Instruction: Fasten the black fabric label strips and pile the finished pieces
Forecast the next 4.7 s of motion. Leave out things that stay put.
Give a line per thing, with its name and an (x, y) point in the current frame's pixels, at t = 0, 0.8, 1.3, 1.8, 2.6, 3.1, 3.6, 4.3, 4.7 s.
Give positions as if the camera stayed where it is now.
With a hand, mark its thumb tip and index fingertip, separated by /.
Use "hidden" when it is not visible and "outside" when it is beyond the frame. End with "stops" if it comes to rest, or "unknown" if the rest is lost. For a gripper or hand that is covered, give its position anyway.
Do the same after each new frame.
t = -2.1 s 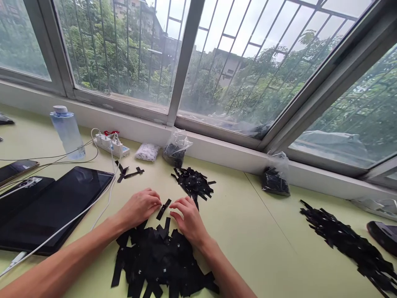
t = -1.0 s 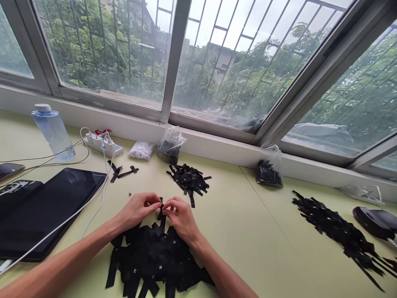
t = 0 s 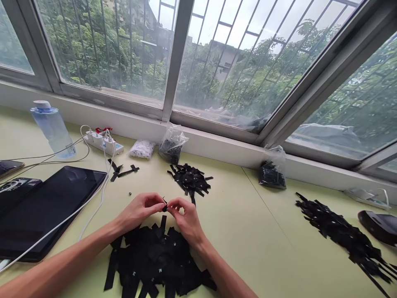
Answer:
black fabric label strip: (165, 206) (166, 204) (166, 206) (167, 208) (169, 209) (160, 218) (166, 212) stops
right hand: (169, 207)/(167, 208) (170, 206)/(169, 209) (170, 207)/(165, 201) (172, 207)/(169, 211) (183, 209)/(173, 207) (175, 217)/(165, 223) (176, 212)/(168, 215) (176, 211)/(170, 214) (175, 210)/(167, 210)

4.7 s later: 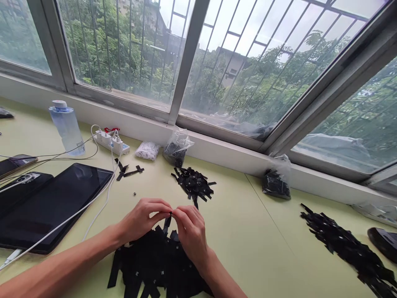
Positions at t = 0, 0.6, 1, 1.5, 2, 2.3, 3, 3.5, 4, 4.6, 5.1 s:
black fabric label strip: (170, 215) (172, 213) (201, 225) hidden hidden hidden hidden hidden hidden hidden hidden
black fabric label strip: hidden hidden hidden hidden hidden (172, 221) (180, 208) (173, 209) (170, 208) stops
left hand: (170, 214)/(176, 216) (166, 209)/(167, 217) (168, 213)/(171, 216) (167, 213)/(170, 215) (168, 215)/(165, 221) (166, 211)/(169, 214) (168, 214)/(172, 215) (171, 215)/(174, 218) (171, 212)/(173, 214) (168, 215)/(171, 219) (166, 218)/(165, 225)
right hand: (179, 214)/(171, 212) (177, 212)/(172, 216) (211, 224)/(206, 227) (193, 202)/(190, 204) (167, 252)/(172, 249) (177, 233)/(175, 231) (176, 218)/(175, 210) (174, 217)/(181, 215) (175, 212)/(173, 214) (174, 218)/(172, 225) (173, 221)/(173, 231)

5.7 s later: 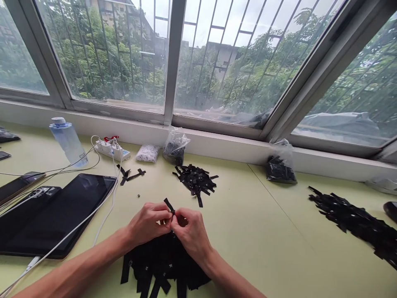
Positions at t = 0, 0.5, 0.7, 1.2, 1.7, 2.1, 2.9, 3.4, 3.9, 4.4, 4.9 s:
black fabric label strip: (171, 209) (171, 208) (172, 208) (174, 207) (171, 204) (173, 203) (175, 204) (179, 202) stops
left hand: (169, 218)/(169, 225) (169, 217)/(168, 224) (169, 216)/(169, 223) (169, 213)/(171, 219) (170, 209)/(172, 215) (173, 207)/(174, 214) (174, 211)/(177, 215) (174, 210)/(178, 211) (174, 209)/(178, 211) (174, 209)/(178, 209) (173, 212)/(181, 209)
right hand: (174, 218)/(178, 228) (174, 218)/(175, 227) (174, 217)/(174, 226) (174, 214)/(174, 223) (173, 210)/(170, 218) (173, 210)/(170, 216) (175, 210)/(176, 207) (177, 208)/(178, 211) stops

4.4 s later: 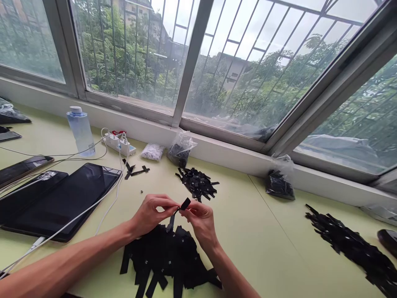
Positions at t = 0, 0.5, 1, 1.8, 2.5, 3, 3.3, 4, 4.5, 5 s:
black fabric label strip: (184, 206) (183, 205) (180, 206) (178, 207) (212, 207) (194, 198) (194, 198) hidden hidden hidden
black fabric label strip: (171, 223) (171, 223) (171, 223) (171, 223) (171, 223) (171, 223) (171, 223) (178, 211) stops
left hand: (177, 209)/(182, 209) (177, 212)/(184, 210) (177, 212)/(182, 212) (175, 212)/(173, 219) (174, 210)/(175, 213) (173, 204)/(173, 206) (173, 205)/(173, 208) (175, 210)/(175, 215) (175, 207)/(174, 208) (177, 207)/(178, 211)
right hand: (180, 211)/(182, 210) (181, 208)/(180, 210) (181, 210)/(176, 213) (182, 214)/(178, 215) (217, 209)/(221, 207) (202, 200)/(198, 197) (181, 220)/(171, 222) (191, 206)/(187, 209) (187, 209)/(183, 206) (182, 211)/(177, 209)

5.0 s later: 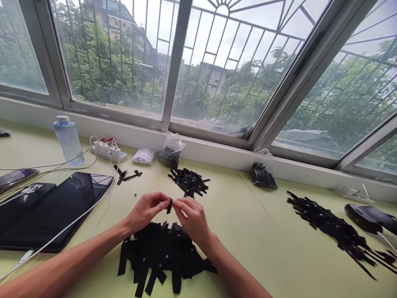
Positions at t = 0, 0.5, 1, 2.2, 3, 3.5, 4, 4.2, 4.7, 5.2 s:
left hand: (170, 203)/(172, 207) (170, 206)/(172, 205) (172, 205)/(172, 205) (172, 204)/(173, 208) (171, 205)/(167, 217) (169, 207)/(163, 218) (167, 207)/(158, 216) (166, 207)/(158, 214) stops
right hand: (175, 206)/(171, 205) (174, 206)/(171, 206) (175, 206)/(170, 206) (174, 207)/(170, 204) (174, 212)/(170, 208) (171, 213)/(170, 215) (169, 210)/(170, 216) (171, 208)/(170, 215) (171, 207)/(170, 213) (173, 205)/(172, 211)

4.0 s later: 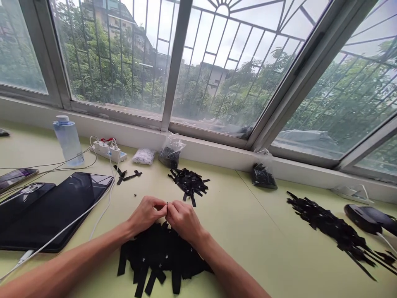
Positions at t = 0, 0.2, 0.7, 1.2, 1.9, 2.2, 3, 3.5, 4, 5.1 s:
left hand: (167, 208)/(159, 216) (167, 207)/(158, 214) (169, 206)/(160, 214) (169, 204)/(160, 212) (167, 205)/(159, 210) (168, 204)/(162, 213) (163, 205)/(165, 209) (163, 205)/(165, 208) (159, 201)/(165, 204) (162, 201)/(166, 204)
right hand: (169, 211)/(170, 216) (172, 208)/(170, 215) (171, 207)/(171, 213) (173, 206)/(172, 211) (172, 206)/(173, 212) (173, 205)/(172, 209) (177, 208)/(175, 211) (179, 206)/(178, 211) (179, 205)/(173, 203) (176, 205)/(170, 207)

